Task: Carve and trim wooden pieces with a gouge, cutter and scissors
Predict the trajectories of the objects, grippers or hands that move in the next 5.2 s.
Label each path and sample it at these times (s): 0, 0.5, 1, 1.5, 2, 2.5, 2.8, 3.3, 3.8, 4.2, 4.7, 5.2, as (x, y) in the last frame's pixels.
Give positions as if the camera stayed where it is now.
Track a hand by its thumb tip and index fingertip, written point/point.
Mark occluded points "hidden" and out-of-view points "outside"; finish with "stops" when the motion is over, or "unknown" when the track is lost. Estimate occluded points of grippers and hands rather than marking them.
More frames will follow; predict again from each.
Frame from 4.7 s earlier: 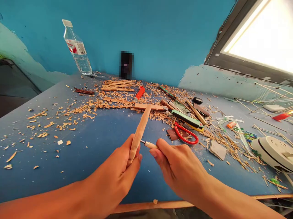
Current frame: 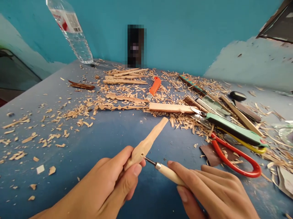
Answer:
carved wooden stick with holes: hidden (142, 153) (143, 151) (145, 150) (145, 148) (146, 145) (154, 126) (169, 151) (176, 193) hidden outside (189, 190)
wooden-handled gouge: (176, 178) (176, 180) (175, 180) (177, 184) (174, 177) (167, 167) (169, 140) (195, 141) hidden hidden hidden hidden
right hand: (182, 180)/(170, 168) (181, 186)/(171, 170) (184, 189)/(177, 170) (186, 193)/(178, 174) (191, 194)/(179, 168) (194, 190)/(172, 163) (190, 163)/(175, 150) (211, 153)/(192, 148) unknown

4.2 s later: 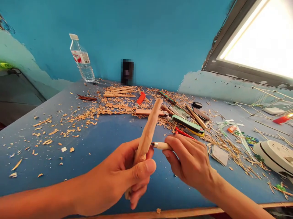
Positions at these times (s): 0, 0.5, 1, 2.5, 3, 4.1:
carved wooden stick with holes: (144, 145) (154, 160) (145, 135) (148, 141) (144, 136) (144, 120)
wooden-handled gouge: (165, 146) (164, 172) (164, 149) (160, 155) (153, 148) (153, 129)
left hand: (160, 160)/(148, 168) (147, 176)/(143, 182) (156, 150)/(151, 162) (149, 158)/(143, 161) (149, 150)/(141, 156) (152, 135)/(142, 135)
right hand: (164, 149)/(165, 153) (165, 173)/(177, 192) (159, 151)/(169, 160) (159, 160)/(168, 174) (153, 149)/(164, 164) (153, 129)/(162, 144)

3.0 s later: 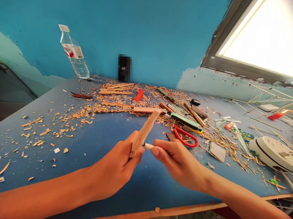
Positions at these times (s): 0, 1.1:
carved wooden stick with holes: (142, 135) (141, 119)
wooden-handled gouge: (151, 148) (151, 128)
left hand: (147, 150)/(139, 156) (150, 134)/(139, 135)
right hand: (151, 149)/(163, 164) (151, 128)/(161, 143)

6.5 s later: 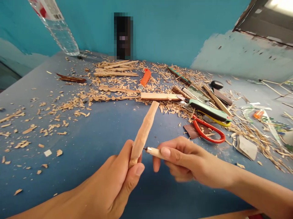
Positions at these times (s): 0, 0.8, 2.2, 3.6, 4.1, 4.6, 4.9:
carved wooden stick with holes: (142, 135) (151, 153) (171, 126) (171, 167) (146, 147) (124, 130) (158, 132)
wooden-handled gouge: (159, 153) (164, 174) (202, 123) (180, 159) (183, 164) (187, 169) (189, 172)
left hand: (142, 165)/(139, 167) (148, 188)/(146, 166) (128, 117)/(138, 95) (114, 124)/(117, 113) (117, 128)/(121, 119) (149, 154)/(149, 152) (165, 154)/(154, 167)
right hand: (157, 152)/(158, 178) (157, 163)/(186, 188) (196, 119)/(201, 129) (178, 149)/(214, 167) unknown

